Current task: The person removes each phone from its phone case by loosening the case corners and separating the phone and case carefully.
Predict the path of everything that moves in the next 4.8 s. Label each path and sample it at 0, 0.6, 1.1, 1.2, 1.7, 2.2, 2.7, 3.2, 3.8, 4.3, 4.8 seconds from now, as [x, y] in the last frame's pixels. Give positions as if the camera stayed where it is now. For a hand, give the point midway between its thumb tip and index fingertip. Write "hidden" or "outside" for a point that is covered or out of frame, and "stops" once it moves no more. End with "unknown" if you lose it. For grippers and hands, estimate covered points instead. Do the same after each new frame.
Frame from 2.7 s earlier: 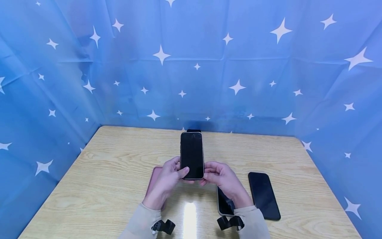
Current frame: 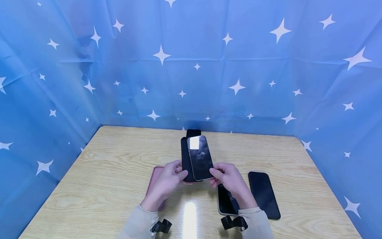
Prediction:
smartphone with black screen: [201, 157] [206, 154] [212, 148] [214, 148] [217, 146] [218, 146] [217, 146] stops
black phone case: [188, 161] [189, 160] [190, 161] [190, 161] [190, 162] [190, 163] [191, 165] [191, 165] [191, 167] stops
left hand: [194, 168] [191, 170] [190, 170] [190, 171] [190, 173] [191, 175] [191, 175] stops
right hand: [214, 172] [220, 168] [225, 163] [226, 162] [229, 158] [231, 156] [230, 156] [229, 155] [227, 154] [228, 155] [229, 156]

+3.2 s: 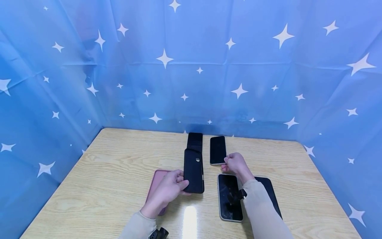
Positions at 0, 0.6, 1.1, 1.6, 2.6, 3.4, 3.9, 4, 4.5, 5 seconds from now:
black phone case: [194, 171] [193, 172] [192, 173] [193, 174] [197, 186] [196, 196] [195, 199] [195, 200] [193, 196] [193, 196]
left hand: [194, 181] [194, 182] [194, 182] [193, 182] [190, 194] [186, 204] [184, 206] [183, 206] [185, 204] [197, 197]
right hand: [231, 159] [229, 158] [230, 160] [231, 161] [229, 153] [226, 158] [226, 161] [226, 162] [229, 164] [237, 168]

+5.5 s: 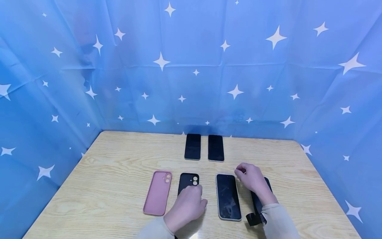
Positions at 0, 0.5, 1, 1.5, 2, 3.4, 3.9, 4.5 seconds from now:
smartphone with black screen: [228, 197] [228, 197] [228, 197] [228, 197] [221, 190] [215, 178] stops
light blue phone case: [228, 198] [228, 198] [228, 198] [228, 198] [221, 191] [215, 179] stops
left hand: [207, 200] [220, 205] [223, 209] [223, 209] [214, 200] [216, 187] [215, 190] [217, 191]
right hand: [240, 171] [244, 172] [244, 172] [244, 171] [245, 171] [229, 157] [230, 161] [231, 161]

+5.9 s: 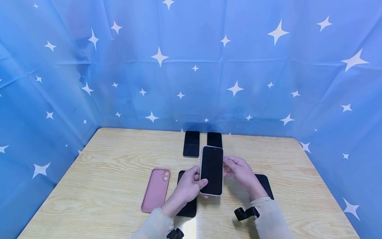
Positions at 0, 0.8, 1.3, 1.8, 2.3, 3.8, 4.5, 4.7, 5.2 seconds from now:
smartphone with black screen: [211, 171] [206, 162] [204, 161] [207, 161] [209, 162] [204, 161] [204, 161] [204, 162] [208, 163]
light blue phone case: [211, 171] [206, 163] [204, 161] [207, 161] [209, 162] [203, 161] [204, 162] [204, 163] [206, 163]
left hand: [212, 180] [207, 171] [206, 169] [208, 169] [209, 171] [205, 168] [206, 170] [206, 171] [209, 173]
right hand: [226, 161] [219, 169] [219, 176] [221, 177] [220, 176] [222, 177] [223, 179] [220, 178] [222, 180]

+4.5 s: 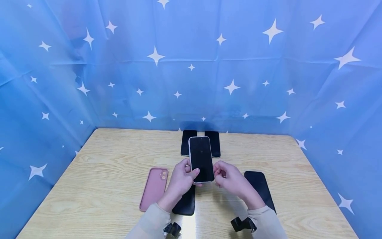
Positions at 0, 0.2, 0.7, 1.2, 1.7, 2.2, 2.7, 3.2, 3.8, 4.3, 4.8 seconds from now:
smartphone with black screen: [202, 159] [202, 160] [206, 161] [207, 160] [211, 157] [216, 155] [220, 154] [225, 152] [230, 150] [233, 149] [235, 147]
light blue phone case: [201, 160] [201, 161] [204, 161] [202, 161] [199, 161] [201, 160] [205, 164] [208, 166] [211, 170] [212, 174] [214, 179]
left hand: [203, 169] [204, 170] [206, 171] [206, 167] [205, 168] [204, 168] [205, 173] [207, 176] [210, 181] [211, 185] [213, 189]
right hand: [220, 176] [217, 176] [220, 178] [222, 176] [227, 172] [231, 170] [235, 168] [239, 167] [243, 164] [246, 162] [248, 159]

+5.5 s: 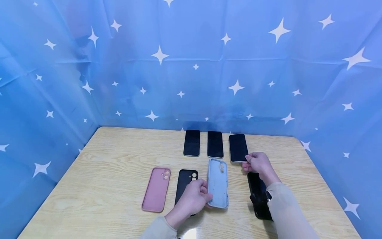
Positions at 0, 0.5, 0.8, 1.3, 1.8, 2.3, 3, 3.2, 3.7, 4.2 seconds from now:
light blue phone case: [218, 184] [218, 185] [219, 186] [219, 186] [221, 189] [222, 194] stops
left hand: [216, 194] [217, 196] [217, 196] [218, 196] [219, 199] [222, 203] [217, 207] [216, 209] [221, 203] [231, 199]
right hand: [252, 157] [252, 157] [251, 156] [251, 157] [252, 157] [255, 155] [257, 157] [259, 158] [264, 164] [271, 173]

